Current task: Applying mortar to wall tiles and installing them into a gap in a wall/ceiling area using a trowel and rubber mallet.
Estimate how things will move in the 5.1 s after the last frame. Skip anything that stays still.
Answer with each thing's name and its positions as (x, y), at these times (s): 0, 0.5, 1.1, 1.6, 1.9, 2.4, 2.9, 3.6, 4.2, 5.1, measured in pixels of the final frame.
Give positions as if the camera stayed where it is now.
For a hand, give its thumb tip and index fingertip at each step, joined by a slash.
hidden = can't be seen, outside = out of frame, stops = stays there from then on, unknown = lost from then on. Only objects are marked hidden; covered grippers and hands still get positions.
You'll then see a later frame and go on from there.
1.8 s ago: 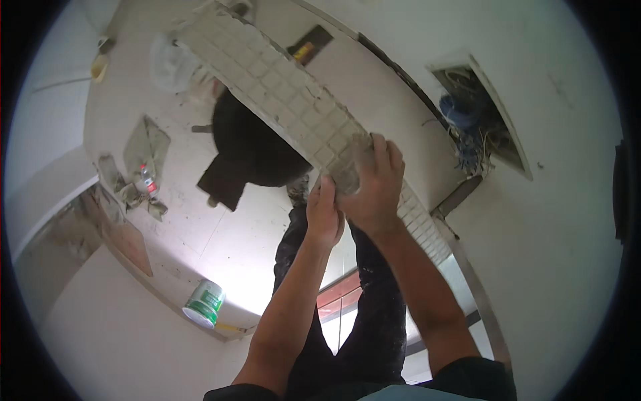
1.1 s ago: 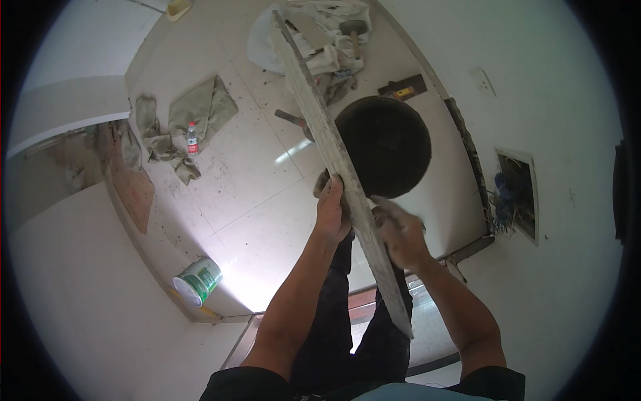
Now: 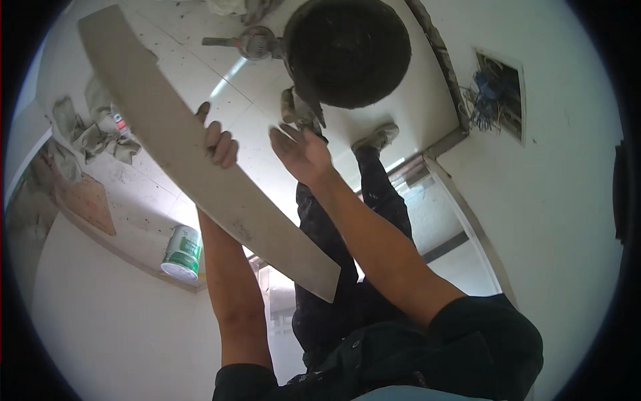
long narrow ceramic tile: (185, 155) (211, 138) (233, 152) (226, 145) (214, 133) (214, 144) (218, 144) (227, 138) (250, 123) (263, 140)
mortar-covered flat trowel: (301, 100) (354, 90) (346, 86) (342, 88) (351, 61) (352, 70) (332, 61) (332, 50) (345, 46) (354, 23)
left hand: (182, 131)/(209, 107) (190, 144)/(204, 129) (202, 144)/(213, 128) (199, 140)/(207, 129) (204, 143)/(213, 131) (196, 157)/(211, 143) (198, 155)/(215, 144) (211, 151)/(224, 140) (238, 146)/(251, 132) (261, 168)/(272, 155)
right hand: (305, 128)/(286, 126) (351, 118)/(354, 110) (334, 80)/(336, 86) (333, 78)/(336, 83) (349, 60)/(350, 62) (347, 64)/(346, 64) (327, 42)/(327, 49) (324, 50)/(329, 49) (353, 65)/(359, 62) (344, 38)/(347, 37)

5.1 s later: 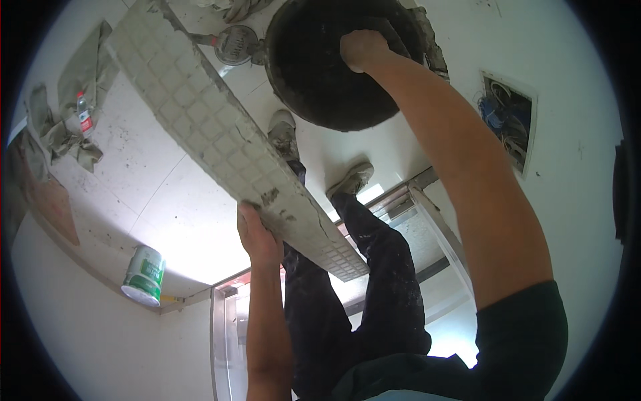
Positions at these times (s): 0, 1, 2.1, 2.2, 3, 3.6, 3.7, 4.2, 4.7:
long narrow ceramic tile: (245, 165) (240, 171) (215, 185) (212, 187) (226, 180) (217, 190) (219, 193) (226, 189) (203, 194)
mortar-covered flat trowel: (369, 35) (360, 61) (355, 95) (339, 98) (334, 60) (328, 76) (331, 77) (383, 85) (337, 69)
left hand: (241, 202)/(255, 185) (226, 200)/(241, 190) (207, 210)/(221, 199) (206, 212)/(218, 203) (213, 202)/(226, 185) (218, 217)/(227, 196) (219, 218)/(229, 195) (216, 214)/(228, 194) (178, 215)/(191, 184)
right hand: (352, 51)/(354, 51) (353, 75)/(360, 81) (353, 90)/(353, 97) (330, 79)/(329, 84) (351, 44)/(350, 46) (313, 60)/(314, 66) (322, 59)/(320, 63) (383, 68)/(383, 75) (333, 45)/(332, 50)

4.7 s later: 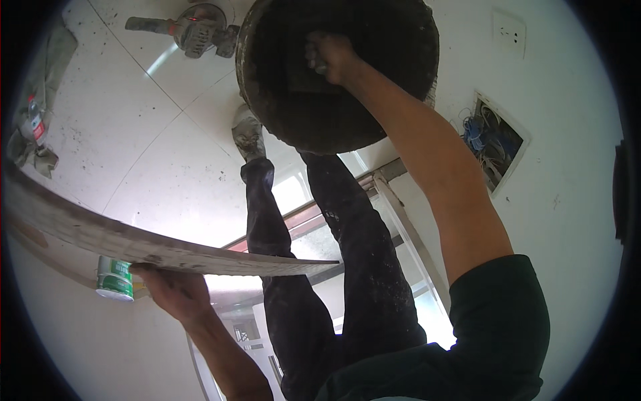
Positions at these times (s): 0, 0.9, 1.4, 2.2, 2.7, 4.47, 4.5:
long narrow ceramic tile: (160, 251) (145, 202) (210, 160) (190, 160) (265, 146) (187, 160) (185, 159)
mortar-covered flat trowel: (311, 65) (358, 70) (376, 124) (352, 55) (491, 99) (306, 52) (302, 52)
left hand: (141, 278)/(145, 242) (126, 243)/(136, 202) (185, 200)/(200, 168) (176, 206)/(194, 179) (239, 207)/(255, 188) (186, 230)/(203, 220) (184, 230)/(200, 218)
right hand: (309, 35)/(307, 41) (347, 73)/(355, 85) (393, 105)/(381, 118) (329, 67)/(334, 75) (458, 156)/(456, 125) (300, 29)/(298, 39) (297, 29)/(295, 38)

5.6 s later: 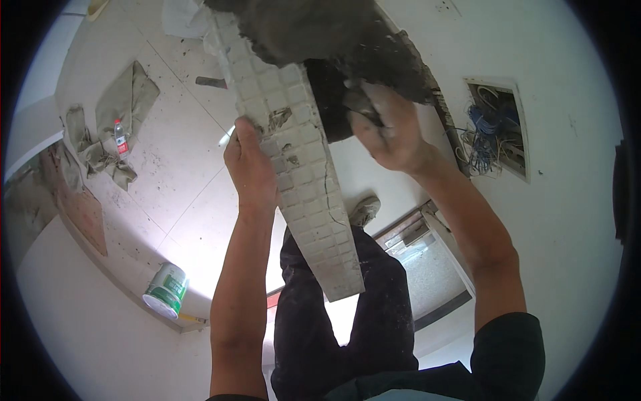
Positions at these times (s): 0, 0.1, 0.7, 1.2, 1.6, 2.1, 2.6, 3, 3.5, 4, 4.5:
long narrow ceramic tile: (275, 95) (289, 93) (265, 105) (216, 114) (212, 124) (216, 95) (276, 85) (280, 89) (208, 105) (193, 131) (192, 124)
mortar-covered flat trowel: (366, 60) (364, 68) (392, 103) (330, 98) (314, 90) (331, 80) (364, 94) (370, 121) (345, 81) (318, 97) (318, 82)
left hand: (239, 122)/(261, 118) (247, 118)/(276, 112) (214, 111)/(245, 103) (183, 127)/(200, 122) (180, 135)/(192, 131) (176, 96)/(194, 90) (202, 43)/(228, 38) (203, 49)/(231, 41) (156, 92)/(177, 78) (186, 121)/(170, 116) (145, 113)/(160, 105)
right hand: (360, 115)/(357, 96) (357, 120)/(359, 97) (391, 133)/(393, 119) (322, 78)/(321, 83) (318, 76)/(315, 77) (327, 94)/(333, 97) (367, 136)/(364, 108) (386, 141)/(381, 118) (341, 96)/(345, 98) (305, 83)/(309, 90) (317, 84)/(326, 91)

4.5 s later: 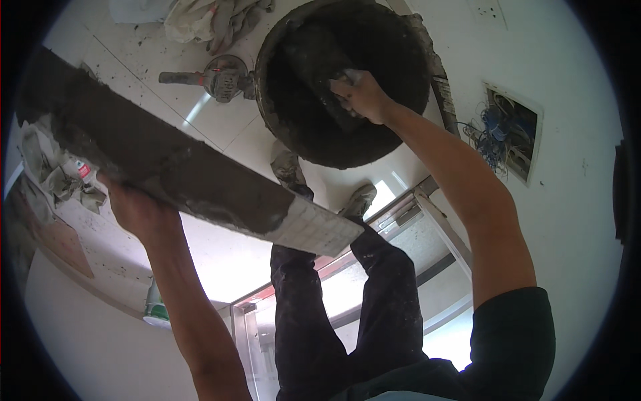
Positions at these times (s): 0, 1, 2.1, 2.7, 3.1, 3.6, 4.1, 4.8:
long narrow ceramic tile: (170, 165) (238, 111) (168, 170) (173, 154) (187, 108) (218, 76) (189, 77) (128, 81)
mortar-covered flat trowel: (330, 80) (440, 147) (321, 90) (333, 81) (478, 121) (482, 144) (469, 104) (399, 81)
left hand: (99, 173)/(118, 146) (63, 75)/(87, 43) (116, 168)/(127, 151) (98, 146)/(111, 118) (61, 99)/(76, 68) (61, 59)/(75, 34) (50, 89)/(56, 71) (42, 113)/(64, 82)
right hand: (330, 83)/(340, 92) (446, 153)/(448, 130) (300, 72)/(307, 82) (331, 93)/(338, 95) (486, 174)/(473, 153) (476, 158)/(479, 144) (464, 133)/(471, 115) (410, 111)/(408, 106)

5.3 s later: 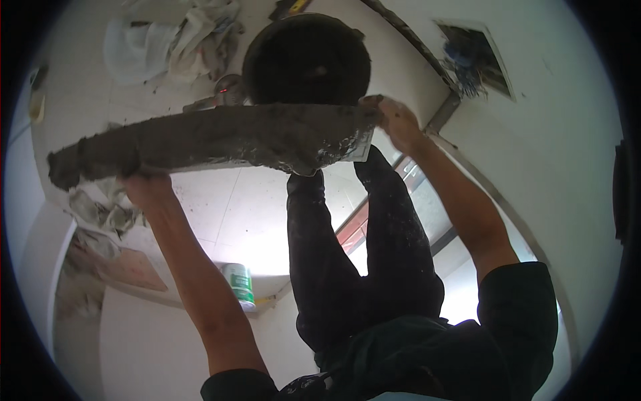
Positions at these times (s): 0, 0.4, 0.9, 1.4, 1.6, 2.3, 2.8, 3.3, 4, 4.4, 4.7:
long narrow ceramic tile: (205, 138) (260, 143) (449, 221) (450, 124) (431, 102) (398, 61) (405, 58) (416, 63) (409, 46) (408, 42) (408, 38)
left hand: (122, 158)/(128, 138) (134, 158)/(145, 133) (370, 230)/(381, 166) (430, 104)/(430, 84) (417, 81)/(419, 69) (374, 49)/(377, 41) (376, 43)/(377, 38) (382, 44)/(387, 39) (390, 43)/(394, 40) (396, 41)/(399, 38) (397, 39)/(399, 37)
right hand: (380, 102)/(366, 100) (410, 164)/(396, 148) (482, 238)/(481, 224) (479, 198)/(477, 186) (466, 178)/(465, 166) (450, 123)/(446, 114) (449, 114)/(441, 104) (451, 108)/(450, 98) (460, 104)/(459, 96) stops

